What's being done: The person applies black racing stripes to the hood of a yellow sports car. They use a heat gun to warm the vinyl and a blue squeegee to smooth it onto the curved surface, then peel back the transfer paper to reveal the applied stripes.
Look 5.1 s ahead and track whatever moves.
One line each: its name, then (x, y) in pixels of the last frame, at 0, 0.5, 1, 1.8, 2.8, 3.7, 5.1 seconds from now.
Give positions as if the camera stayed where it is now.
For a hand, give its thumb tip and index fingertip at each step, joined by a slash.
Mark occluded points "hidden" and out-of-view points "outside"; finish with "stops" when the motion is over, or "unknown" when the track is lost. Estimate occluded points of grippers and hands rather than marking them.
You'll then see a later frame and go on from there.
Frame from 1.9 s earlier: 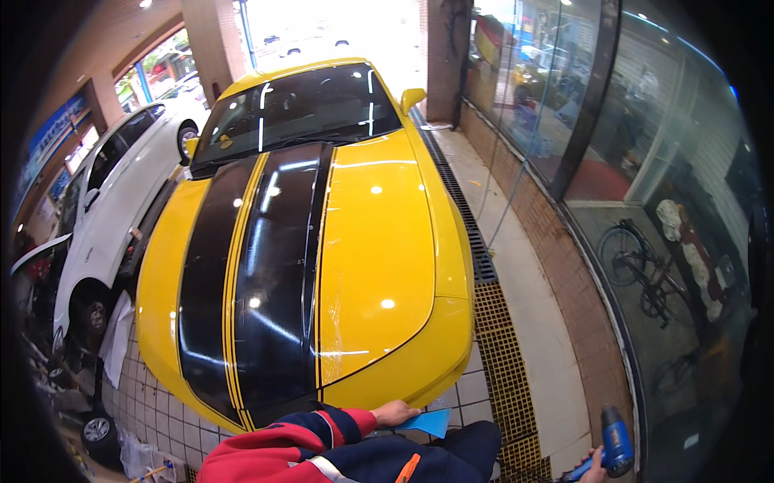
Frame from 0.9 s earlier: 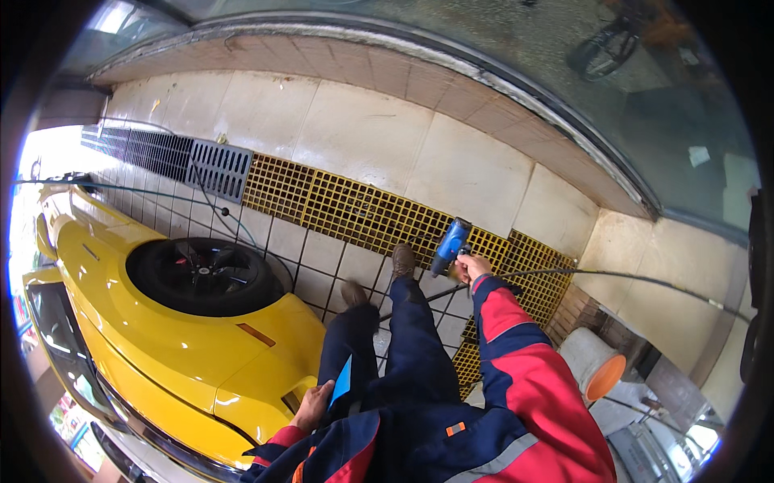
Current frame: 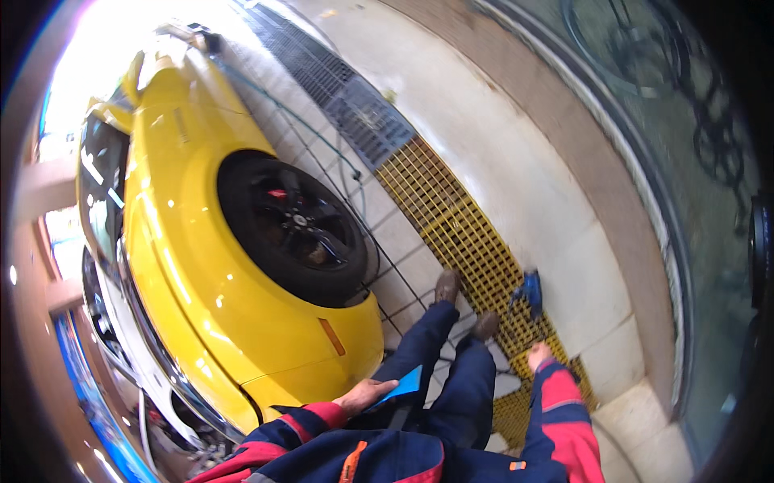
blue plastic squeegee: (403, 385) (391, 285) (341, 189) (354, 27) (140, 139) (140, 143) (142, 136)
blue corded heat gun: (531, 293) hidden hidden hidden (502, 292) stops
left hand: (395, 381)/(392, 399) (367, 313)/(371, 299) (342, 214)/(358, 223) (256, 54)/(260, 61) (181, 171)/(184, 172) (134, 245)/(131, 260) (133, 242)/(130, 251)
right hand: (531, 352)/(532, 351) (375, 233)/(388, 254) (357, 152)/(379, 182) (380, 35)/(383, 29) (147, 117)/(146, 123) (142, 128)/(140, 131) (141, 130)/(142, 128)

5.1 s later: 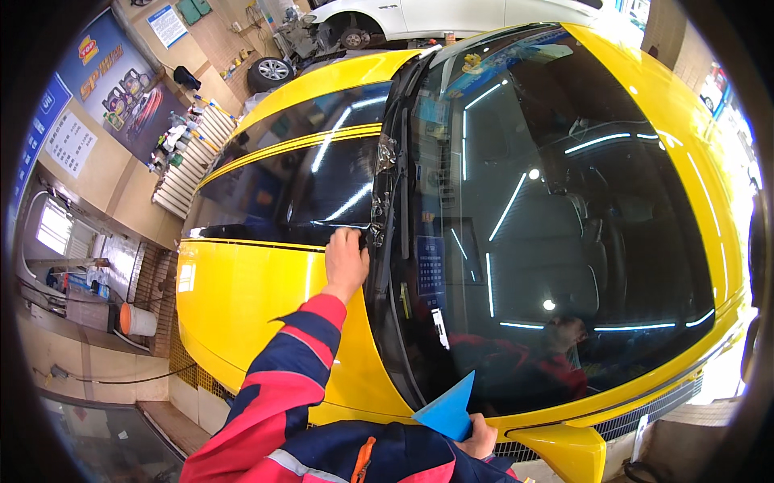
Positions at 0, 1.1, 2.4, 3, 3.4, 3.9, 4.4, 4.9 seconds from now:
blue plastic squeegee: (451, 412) (453, 417) (459, 417) (461, 418) (465, 418) (475, 407) (479, 393) (465, 390)
left hand: (366, 249)/(358, 233) (378, 256)/(372, 250) (378, 260)/(383, 245) (368, 258)/(365, 251) (368, 243)/(356, 245) (377, 235)/(364, 239) (381, 244)/(371, 242) (386, 387)/(383, 388)
right hand: (443, 429)/(464, 420) (443, 432)/(468, 422) (445, 431)/(468, 424) (447, 431)/(470, 423) (448, 431)/(472, 424) (468, 421)/(487, 414) (475, 413)/(491, 405) (463, 416)/(475, 409)

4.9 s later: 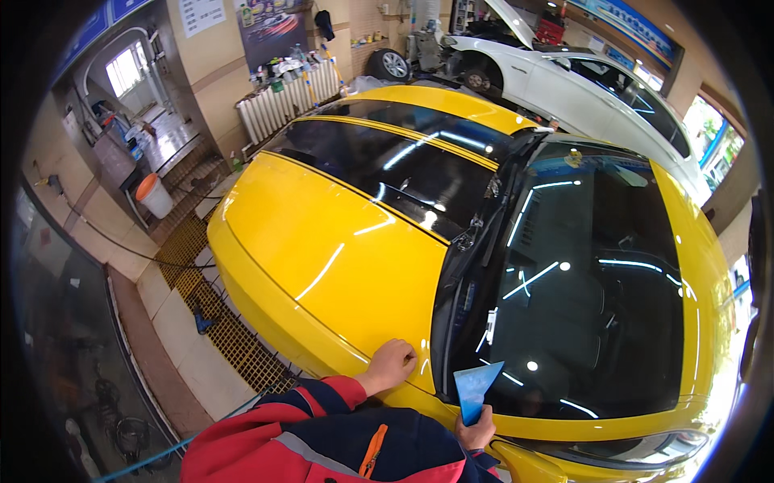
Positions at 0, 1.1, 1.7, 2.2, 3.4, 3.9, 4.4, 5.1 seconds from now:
blue plastic squeegee: (474, 390) (394, 338) (364, 301) (372, 308) (367, 299) (356, 293) (345, 293) (353, 285)
left hand: (414, 359)/(410, 359) (339, 305)/(338, 309) (302, 192)/(301, 186) (286, 173)/(281, 174) (272, 170)/(274, 172) (277, 166)/(276, 168) (275, 180)/(275, 179) (275, 179)/(276, 179)
right hand: (462, 413)/(475, 411) (370, 363)/(377, 356) (344, 323)/(355, 318) (351, 326)/(362, 322) (351, 313)/(360, 312) (344, 306)/(354, 300) (335, 307)/(348, 302) (340, 303)/(345, 305)

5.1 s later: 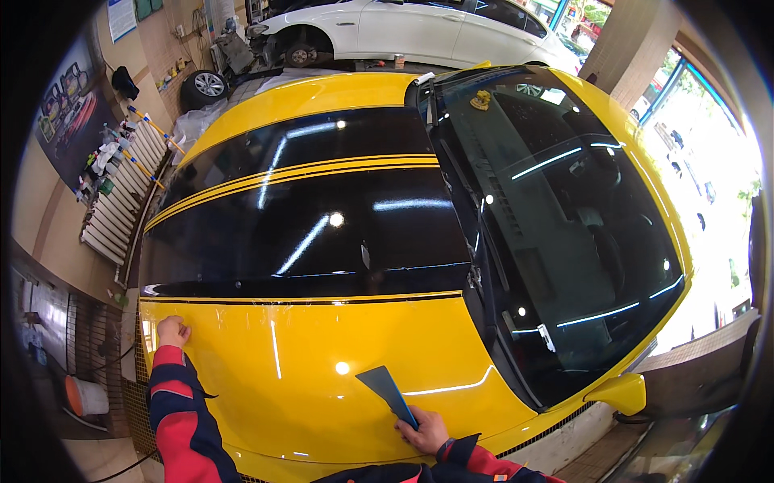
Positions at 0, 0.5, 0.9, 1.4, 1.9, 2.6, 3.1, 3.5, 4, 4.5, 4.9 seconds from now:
blue plastic squeegee: (388, 394) (402, 388) (404, 387) (406, 386) (404, 388) (405, 390) (405, 390) (389, 386) (244, 314) (236, 312) (255, 317)
left hand: (178, 316)/(178, 315) (201, 320)/(195, 316) (225, 324)/(211, 318) (222, 326)/(215, 319) (221, 325)/(221, 316) (220, 319)/(218, 310) (234, 323)/(229, 306) (245, 327)/(233, 306) (228, 325)/(222, 308) stops

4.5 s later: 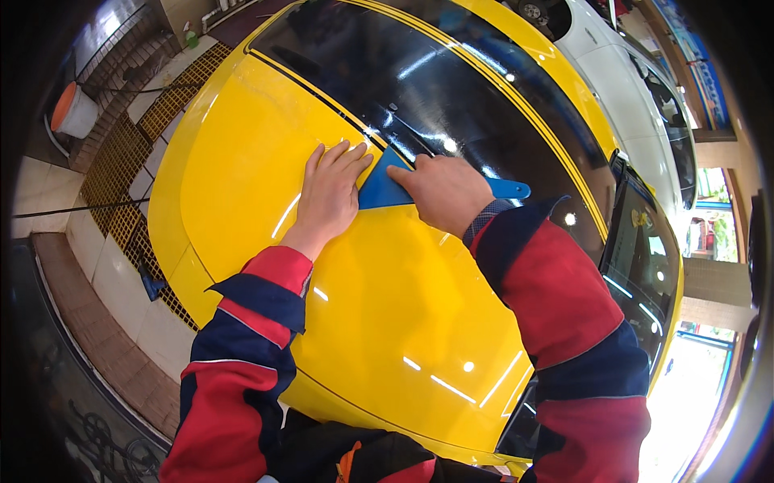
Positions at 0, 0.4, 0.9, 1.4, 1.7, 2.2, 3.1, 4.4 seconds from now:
blue plastic squeegee: (399, 185) (424, 215) (510, 240) (447, 340) (440, 336) (450, 256) (455, 300) (489, 321)
left hand: (359, 176)/(370, 156) (358, 175)/(368, 157) (356, 173)/(365, 154) (421, 295)/(438, 285) (412, 302)/(422, 296) (413, 262)/(414, 226) (413, 258)/(415, 224) (383, 242)/(398, 214)
right hand: (426, 201)/(397, 172) (452, 229)/(431, 204) (519, 267)/(520, 230) (463, 335)/(456, 310) (442, 337)/(443, 311) (444, 248)/(453, 225) (453, 286)/(457, 263) (492, 314)/(502, 299)

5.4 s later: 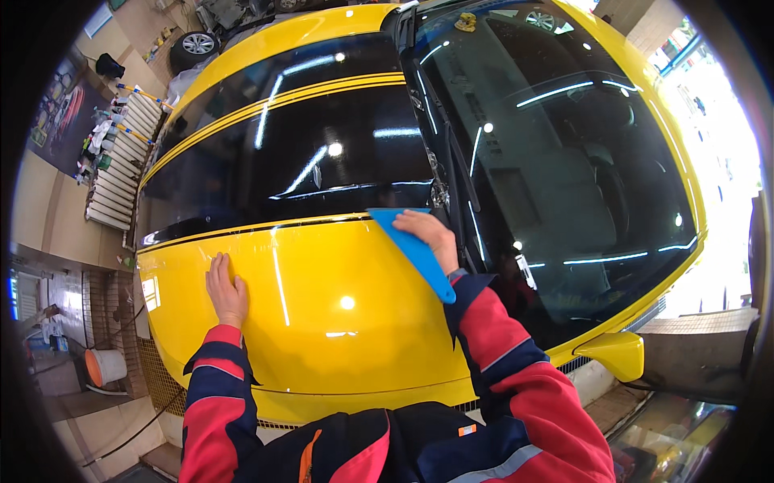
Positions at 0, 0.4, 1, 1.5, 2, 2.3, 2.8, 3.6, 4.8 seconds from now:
blue plastic squeegee: (414, 246) (353, 248) (186, 253) (176, 265) (171, 281) (168, 272) (160, 278) (296, 338) (360, 318)
left hand: (236, 277)/(226, 256) (246, 282)/(229, 267) (203, 362)/(187, 360) (199, 363)/(188, 362) (198, 364)/(188, 362) (199, 364)/(188, 363) (198, 364)/(189, 363) (197, 352)/(182, 348) (225, 254)/(223, 247)
right hand: (404, 243)/(397, 227) (336, 256)/(333, 247) (188, 251)/(175, 245) (176, 262)/(166, 254) (169, 272)/(159, 265) (167, 265)/(156, 257) (160, 272)/(149, 266) (287, 342)/(286, 325) (355, 310)/(348, 300)

